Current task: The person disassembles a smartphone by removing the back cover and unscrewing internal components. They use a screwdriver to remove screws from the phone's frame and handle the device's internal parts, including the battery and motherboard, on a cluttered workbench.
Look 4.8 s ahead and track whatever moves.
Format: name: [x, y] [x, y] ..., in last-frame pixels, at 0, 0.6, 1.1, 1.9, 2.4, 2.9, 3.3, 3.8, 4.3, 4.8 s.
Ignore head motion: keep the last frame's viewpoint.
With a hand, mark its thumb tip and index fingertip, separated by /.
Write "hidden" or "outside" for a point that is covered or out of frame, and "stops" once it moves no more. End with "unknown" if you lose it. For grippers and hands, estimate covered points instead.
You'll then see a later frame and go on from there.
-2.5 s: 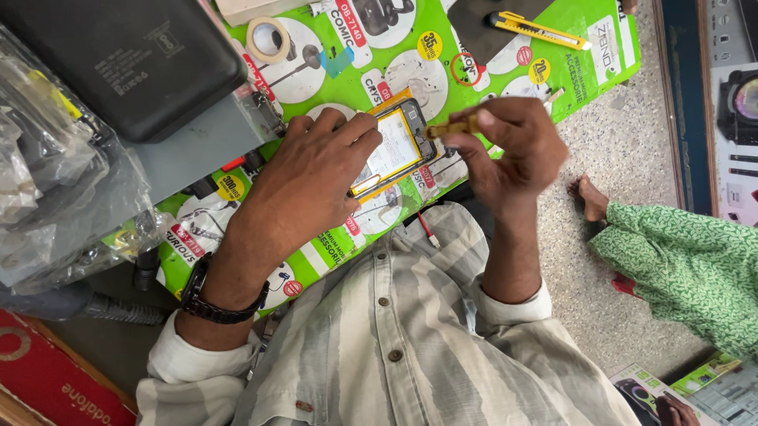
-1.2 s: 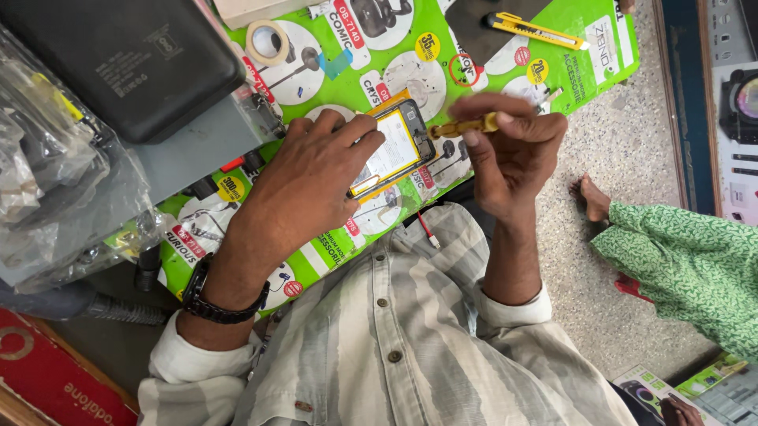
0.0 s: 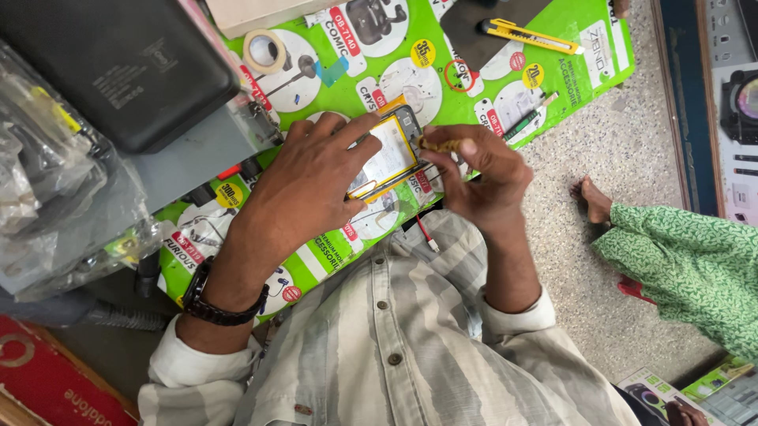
yellow screwdriver: [445, 146] [511, 64] [508, 68] [497, 112] [495, 112] [470, 139] [484, 122] [498, 131] [492, 124] [455, 141]
right hand: [428, 152]/[467, 136] [471, 70]/[583, 55] [468, 70]/[577, 56] [464, 118]/[558, 97] [461, 118]/[557, 97] [451, 146]/[500, 138] [442, 133]/[537, 103] [456, 130]/[567, 127] [449, 132]/[554, 118] [454, 154]/[480, 138]

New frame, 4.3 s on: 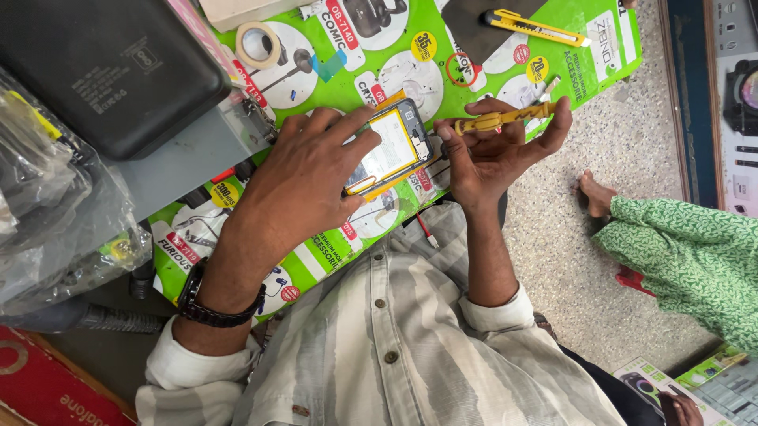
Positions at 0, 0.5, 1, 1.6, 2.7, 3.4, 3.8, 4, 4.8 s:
yellow screwdriver: [494, 120] [456, 139] [478, 125] [467, 131] [476, 128] [469, 134] [467, 133] [471, 138] [456, 144]
right hand: [449, 128]/[559, 114] [454, 151]/[481, 136] [458, 130]/[502, 110] [455, 135]/[503, 130] [451, 141]/[519, 132] [459, 140]/[512, 123] [454, 144]/[502, 125] [450, 146]/[507, 119] [446, 148]/[472, 133]

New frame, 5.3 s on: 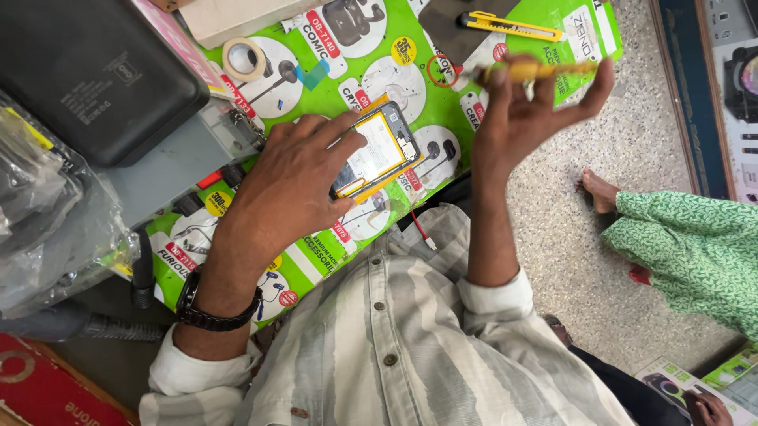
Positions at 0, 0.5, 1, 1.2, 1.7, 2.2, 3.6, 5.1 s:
yellow screwdriver: [527, 72] [512, 40] [542, 78] [492, 125] [488, 126] [488, 129] [457, 151] [455, 160]
right hand: [486, 73]/[585, 60] [485, 47]/[577, 30] [514, 80]/[629, 60] [470, 119]/[550, 94] [465, 124]/[541, 101] [464, 128]/[545, 111] [460, 155]/[497, 147] [459, 166]/[503, 161]

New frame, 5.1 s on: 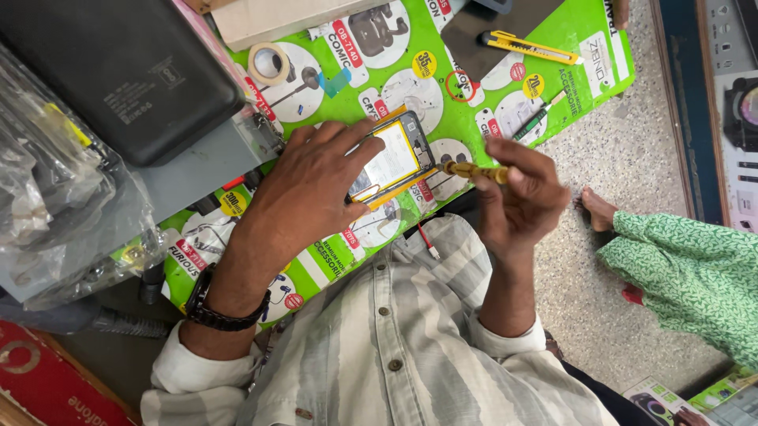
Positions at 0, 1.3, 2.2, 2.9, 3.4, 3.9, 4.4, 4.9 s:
yellow screwdriver: [471, 172] [477, 176] [542, 79] [497, 140] [495, 141] [506, 157] [497, 154] [497, 157]
right hand: [475, 178]/[519, 175] [457, 175]/[511, 172] [505, 78]/[605, 75] [478, 144]/[553, 118] [476, 145]/[550, 118] [484, 158]/[567, 143] [475, 158]/[557, 143] [471, 158]/[555, 151]

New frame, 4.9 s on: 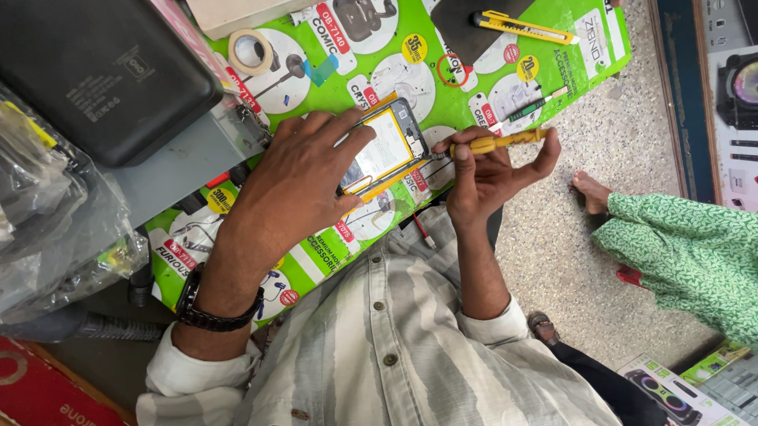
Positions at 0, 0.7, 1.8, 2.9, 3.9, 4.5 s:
yellow screwdriver: [488, 144] [493, 147] [456, 164] [455, 162] [466, 175] [474, 172]
right hand: [462, 146]/[548, 136] [467, 147]/[556, 139] [450, 174]/[487, 172] [463, 171]/[501, 160] [449, 182]/[494, 179] [462, 177]/[521, 169]

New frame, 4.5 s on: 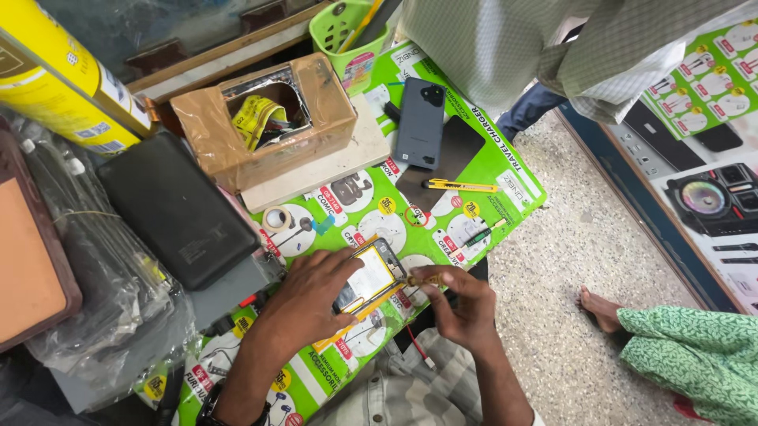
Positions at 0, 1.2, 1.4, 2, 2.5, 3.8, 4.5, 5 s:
yellow screwdriver: [424, 279] [413, 281] [415, 275] [411, 264] [428, 248] [467, 198] [425, 145] [398, 153]
opened smartphone with yellow-edged battery: [362, 280] [352, 279] [354, 274] [360, 263] [367, 253] stops
left hand: [352, 323]/[362, 260] [345, 320]/[352, 262] [345, 318]/[355, 260] [352, 302]/[360, 247] [357, 296]/[355, 226] [352, 297]/[343, 220] [347, 288]/[344, 222] [348, 300]/[348, 226]
right hand: [423, 287]/[447, 270] [410, 284]/[431, 277] [415, 283]/[431, 271] [414, 273]/[428, 256] [427, 259]/[440, 236] [446, 201]/[507, 189] [376, 184]/[410, 128] [384, 172]/[415, 133]

